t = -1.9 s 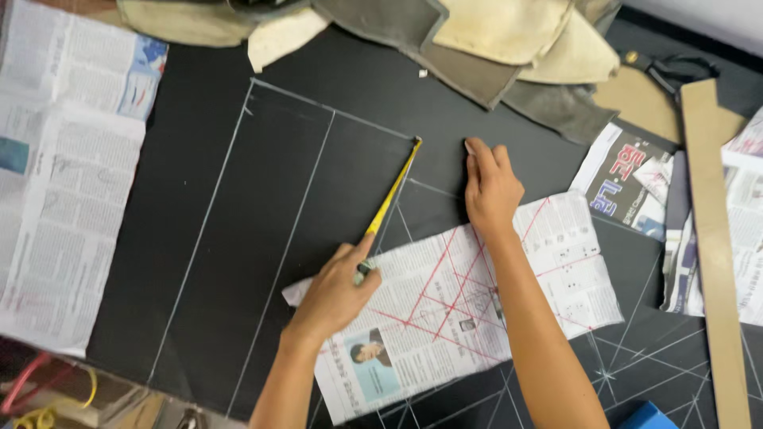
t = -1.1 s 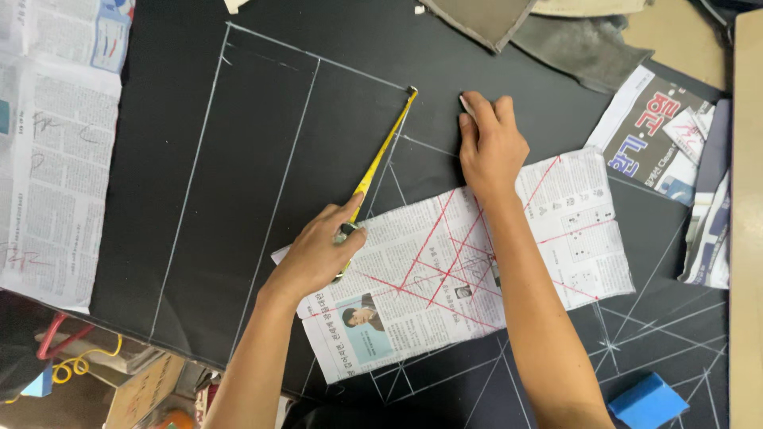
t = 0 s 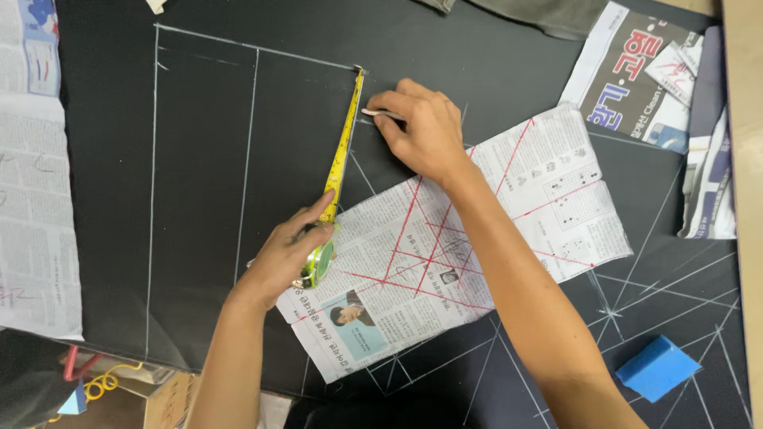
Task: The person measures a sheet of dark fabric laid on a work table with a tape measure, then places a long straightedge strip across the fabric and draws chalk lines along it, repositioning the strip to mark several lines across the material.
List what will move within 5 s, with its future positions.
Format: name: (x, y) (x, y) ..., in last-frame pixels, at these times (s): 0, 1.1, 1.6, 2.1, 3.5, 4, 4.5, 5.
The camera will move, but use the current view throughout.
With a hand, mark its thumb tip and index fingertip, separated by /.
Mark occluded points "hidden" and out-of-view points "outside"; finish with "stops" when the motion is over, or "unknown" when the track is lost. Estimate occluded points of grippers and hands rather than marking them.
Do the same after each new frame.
yellow tape measure: (318, 256) (318, 256) (313, 253) (305, 294) (259, 377) (265, 404) (361, 389) (396, 344)
white chalk stick: (374, 113) hidden hidden (658, 235) (620, 243) (596, 284) (480, 297) (577, 217)
left hand: (331, 228)/(332, 195) (328, 228)/(334, 197) (322, 227)/(333, 196) (325, 290)/(332, 238) (279, 373)/(284, 320) (286, 400)/(293, 344) (381, 398)/(394, 343) (409, 359)/(415, 303)
right hand: (378, 120)/(373, 109) (372, 114)/(361, 109) (376, 111)/(359, 107) (651, 250)/(668, 220) (586, 242)/(612, 230) (574, 275)/(571, 269) (450, 293)/(447, 289) (549, 200)/(552, 217)

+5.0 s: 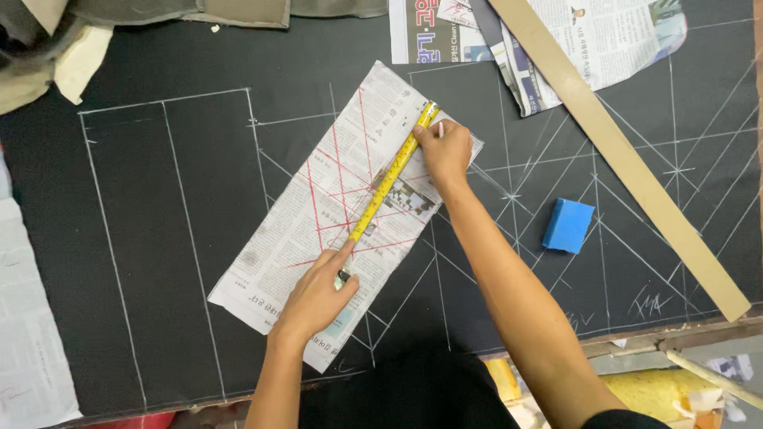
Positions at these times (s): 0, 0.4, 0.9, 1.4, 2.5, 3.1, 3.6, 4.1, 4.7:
yellow tape measure: (342, 275) (339, 264) (335, 257) (331, 256) (331, 255) (331, 251) (331, 254) (205, 276) (168, 289)
white chalk stick: (441, 130) (448, 131) (447, 130) (450, 131) (450, 131) (450, 132) (451, 131) (448, 124) (291, 158)
left hand: (355, 281)/(348, 240) (350, 271)/(342, 235) (343, 268)/(337, 229) (339, 266)/(332, 230) (340, 263)/(333, 224) (339, 260)/(332, 222) (336, 263)/(332, 227) (220, 268)/(197, 239) (179, 283)/(162, 257)
right hand: (416, 126)/(426, 138) (427, 125)/(430, 140) (424, 127)/(429, 139) (428, 127)/(431, 140) (428, 127)/(430, 139) (428, 126)/(430, 139) (429, 125)/(431, 137) (429, 127)/(434, 137) (269, 161)/(280, 164)

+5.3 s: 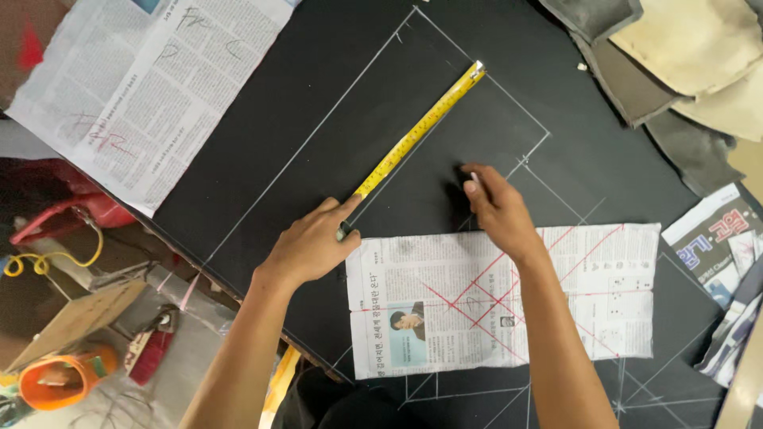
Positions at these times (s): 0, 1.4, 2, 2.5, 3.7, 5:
yellow tape measure: (343, 226) (345, 227) (344, 228) (344, 227) (344, 235) (287, 321)
white chalk stick: (476, 180) (409, 157) (407, 156) (460, 152) outside hidden
left hand: (356, 235)/(354, 193) (355, 232)/(353, 192) (356, 234)/(356, 193) (356, 237)/(353, 196) (357, 246)/(353, 201) (300, 329)/(302, 287)
right hand: (470, 184)/(463, 174) (415, 159)/(410, 153) (420, 156)/(414, 156) (466, 155)/(465, 150) (672, 421)/outside outside

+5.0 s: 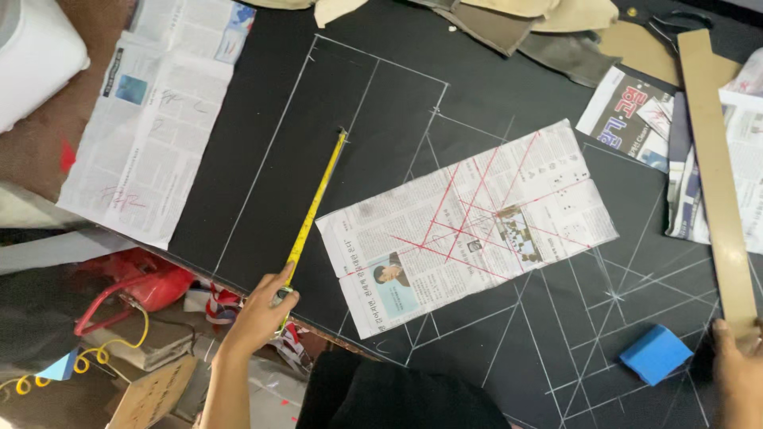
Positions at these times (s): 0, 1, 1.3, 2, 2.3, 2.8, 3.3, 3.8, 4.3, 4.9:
yellow tape measure: (284, 293) (275, 300) (274, 302) (261, 307) (286, 275) (299, 215) (308, 208) (309, 205) stops
white chalk stick: hidden (529, 238) (440, 241) (591, 271) (571, 260) (502, 257) stops
left hand: (295, 295)/(291, 264) (291, 297)/(289, 267) (288, 299)/(288, 270) (275, 304)/(273, 269) (301, 275)/(301, 243) (316, 210)/(314, 187) (320, 208)/(316, 183) stops
right hand: (714, 310)/(755, 310) (518, 242)/(526, 222) (437, 251)/(435, 227) (577, 261)/(587, 249) (559, 252)/(567, 239) (492, 252)/(492, 238) (488, 249)/(491, 235) stops

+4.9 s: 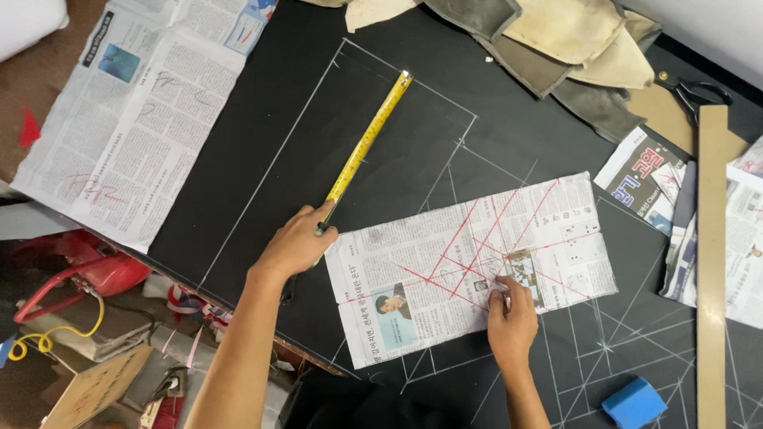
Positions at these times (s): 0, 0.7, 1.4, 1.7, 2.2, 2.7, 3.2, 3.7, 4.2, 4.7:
yellow tape measure: (322, 226) (323, 225) (324, 225) (323, 225) (324, 223) (322, 223) (246, 242) (188, 242) (198, 257) (198, 257)
white chalk stick: (507, 300) (507, 301) (507, 300) (507, 298) (515, 266) (647, 302) (733, 375) (737, 387) (720, 418) hidden
long tan straightedge strip: (712, 280) (712, 280) (712, 280) (712, 280) (712, 280) (712, 280) (713, 275) (718, 281) (665, 275) (458, 235)
left hand: (332, 231)/(326, 200) (332, 231)/(326, 199) (331, 232)/(326, 201) (331, 231)/(325, 200) (330, 232)/(324, 204) (330, 229)/(327, 199) (266, 249)/(211, 197) (242, 234)/(202, 209) (365, 256)/(351, 224) (296, 196)/(269, 165)
right hand: (496, 291)/(500, 278) (496, 292)/(500, 278) (495, 291)/(501, 277) (496, 292)/(500, 277) (503, 261)/(494, 256) (618, 297)/(646, 292) (686, 353)/(743, 364) (688, 370)/(750, 369) (675, 407)/(725, 385) (456, 261)/(472, 227)

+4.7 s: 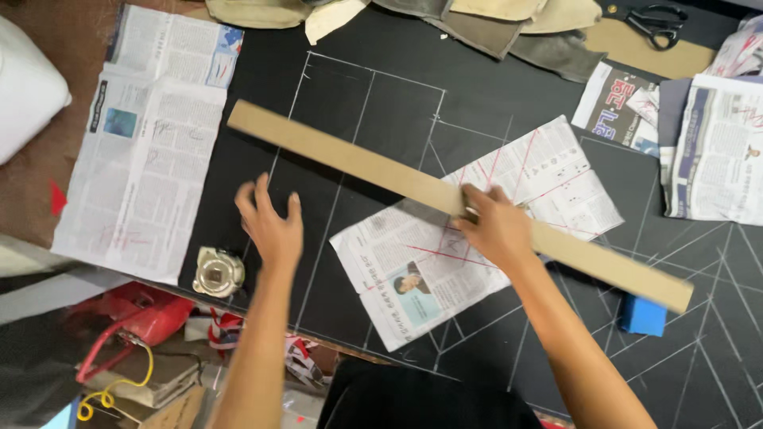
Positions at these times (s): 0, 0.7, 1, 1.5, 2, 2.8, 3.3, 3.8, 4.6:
long tan straightedge strip: (459, 204) (409, 182) (405, 181) (409, 182) (412, 185) (416, 190) (408, 186) (405, 187) (411, 191)
left hand: (298, 198)/(268, 174) (302, 170)/(300, 145) (303, 172)/(302, 148) (303, 169)/(302, 146) (305, 173)/(302, 149) (326, 172)/(315, 157) stops
right hand: (459, 223)/(466, 188) (435, 212)/(441, 184) (436, 213)/(444, 184) (438, 210)/(446, 183) (439, 210)/(446, 184) (438, 209)/(447, 181) (348, 190)/(346, 173) (344, 185)/(341, 179) (340, 186)/(340, 183)

